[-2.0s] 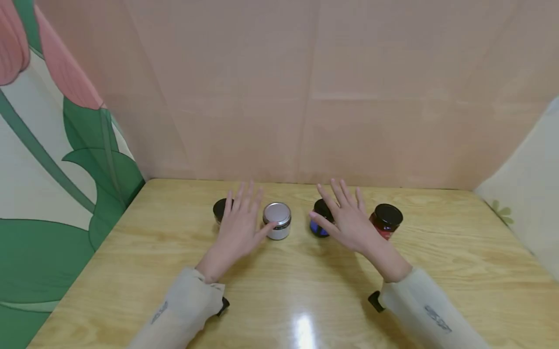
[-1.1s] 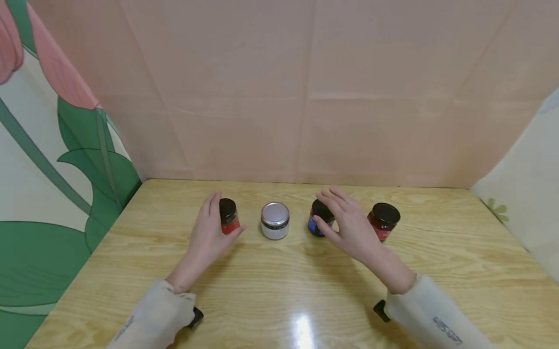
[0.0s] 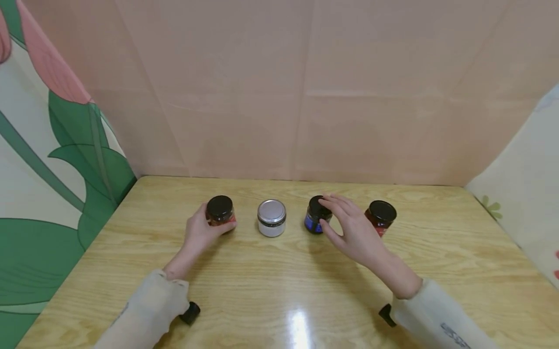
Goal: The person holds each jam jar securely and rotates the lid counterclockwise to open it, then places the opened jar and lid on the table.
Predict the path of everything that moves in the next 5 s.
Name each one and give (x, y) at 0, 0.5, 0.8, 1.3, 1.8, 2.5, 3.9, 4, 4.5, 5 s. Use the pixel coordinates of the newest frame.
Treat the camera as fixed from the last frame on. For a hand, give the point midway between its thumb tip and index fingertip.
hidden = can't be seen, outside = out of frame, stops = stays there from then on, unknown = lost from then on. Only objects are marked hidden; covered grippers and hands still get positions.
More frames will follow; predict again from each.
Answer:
small glass jam jar with bright red label: (223, 217) (222, 217) (221, 213) (224, 213) (232, 215) (255, 221) (281, 226) (282, 226) stops
black jar lid with white underside: (219, 206) (218, 205) (219, 202) (224, 202) (236, 204) (261, 211) (287, 213) stops
left hand: (235, 215) (235, 215) (234, 212) (238, 212) (248, 213) (271, 222) (299, 226) stops
right hand: (331, 212) (332, 212) (331, 212) (331, 212) (329, 213) (317, 218) (298, 217) (296, 216) (291, 213) (290, 210)

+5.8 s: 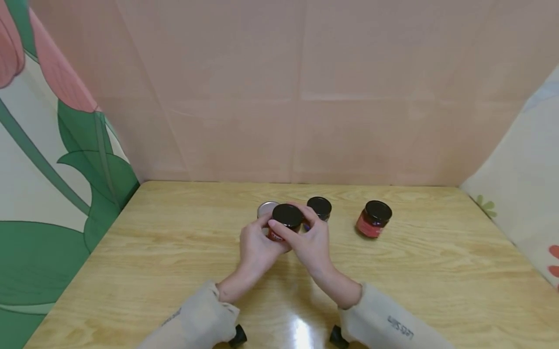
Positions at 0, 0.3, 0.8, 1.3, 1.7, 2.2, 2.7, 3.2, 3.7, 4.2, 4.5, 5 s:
small glass jam jar with bright red label: (284, 228) (283, 227) (282, 229) (283, 230) (283, 230) (282, 230) (282, 231) (281, 231) (277, 231) (272, 230) (268, 229) (256, 224)
black jar lid with white underside: (287, 215) (287, 215) (286, 216) (287, 216) (289, 217) (287, 218) (287, 218) (289, 216) (295, 211) (298, 215) (302, 218) (298, 229)
left hand: (300, 228) (300, 228) (301, 233) (299, 234) (301, 233) (301, 233) (300, 234) (301, 233) (294, 231) (290, 231) (285, 230) (273, 225)
right hand: (288, 215) (287, 215) (287, 217) (286, 215) (291, 216) (292, 219) (291, 219) (294, 217) (306, 206) (309, 209) (312, 211) (310, 221)

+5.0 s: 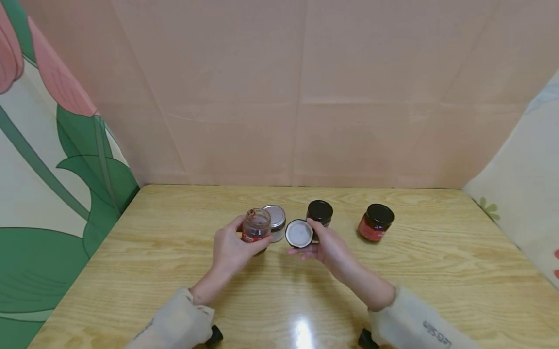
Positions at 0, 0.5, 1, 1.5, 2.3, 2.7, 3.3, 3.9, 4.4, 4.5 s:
small glass jam jar with bright red label: (256, 229) (248, 225) (244, 225) (242, 222) stops
black jar lid with white underside: (299, 234) (293, 246) (283, 257) (276, 261) (270, 262) (268, 262) (267, 262) (263, 262) stops
left hand: (274, 230) (264, 227) (259, 227) (258, 225) stops
right hand: (311, 225) (303, 237) (297, 248) (290, 252) (286, 256) stops

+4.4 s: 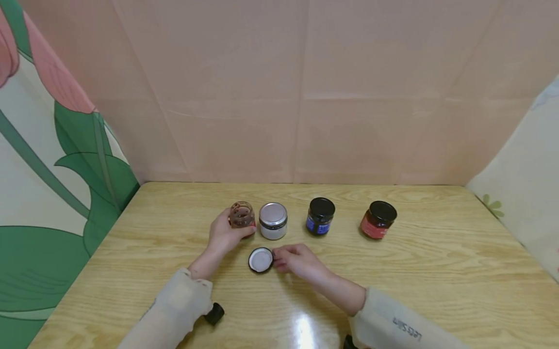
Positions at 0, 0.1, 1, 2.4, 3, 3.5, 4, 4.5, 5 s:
silver metal jar lid: (273, 213) (273, 213) (273, 213) (273, 213) (280, 213) (280, 212) (280, 213) (280, 215) (286, 215)
left hand: (256, 221) (256, 221) (250, 214) (283, 227) (287, 224) (292, 215) (293, 217) (292, 218) (297, 218)
right hand: (285, 254) (285, 253) (284, 254) (304, 240) (309, 237) (311, 238) (311, 238) (312, 238) (319, 230)

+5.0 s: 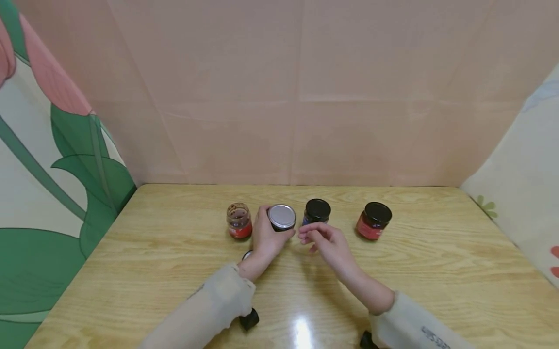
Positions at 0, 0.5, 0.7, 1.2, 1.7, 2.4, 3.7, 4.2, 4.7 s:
silver metal jar lid: (282, 216) (286, 219) (287, 220) (289, 220) (293, 222) (296, 224) (295, 228) (299, 225) (302, 221)
left hand: (294, 219) (296, 223) (298, 225) (298, 228) (298, 228) (305, 230) (300, 239) (296, 236) (293, 233)
right hand: (315, 231) (316, 229) (314, 228) (302, 224) (299, 219) (298, 222) (297, 226) (305, 223) (310, 219)

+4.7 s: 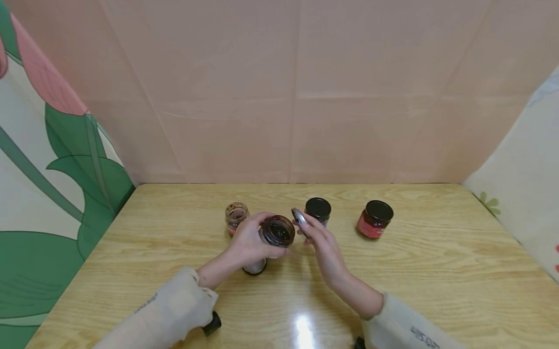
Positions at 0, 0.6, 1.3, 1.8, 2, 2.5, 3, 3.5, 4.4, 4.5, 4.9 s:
dark jam jar with white label: (275, 235) (274, 234) (277, 230) (278, 228) (278, 228) stops
silver metal jar lid: (301, 221) (307, 224) (312, 233) (312, 240) (311, 244) (302, 253) (292, 256) (287, 257) stops
left hand: (293, 233) (290, 232) (292, 229) (293, 225) (293, 225) (291, 223) (288, 216) (290, 207) stops
right hand: (310, 219) (322, 218) (328, 222) (328, 231) (326, 235) (318, 245) (308, 248) (302, 250) (313, 244) (313, 243) (319, 242)

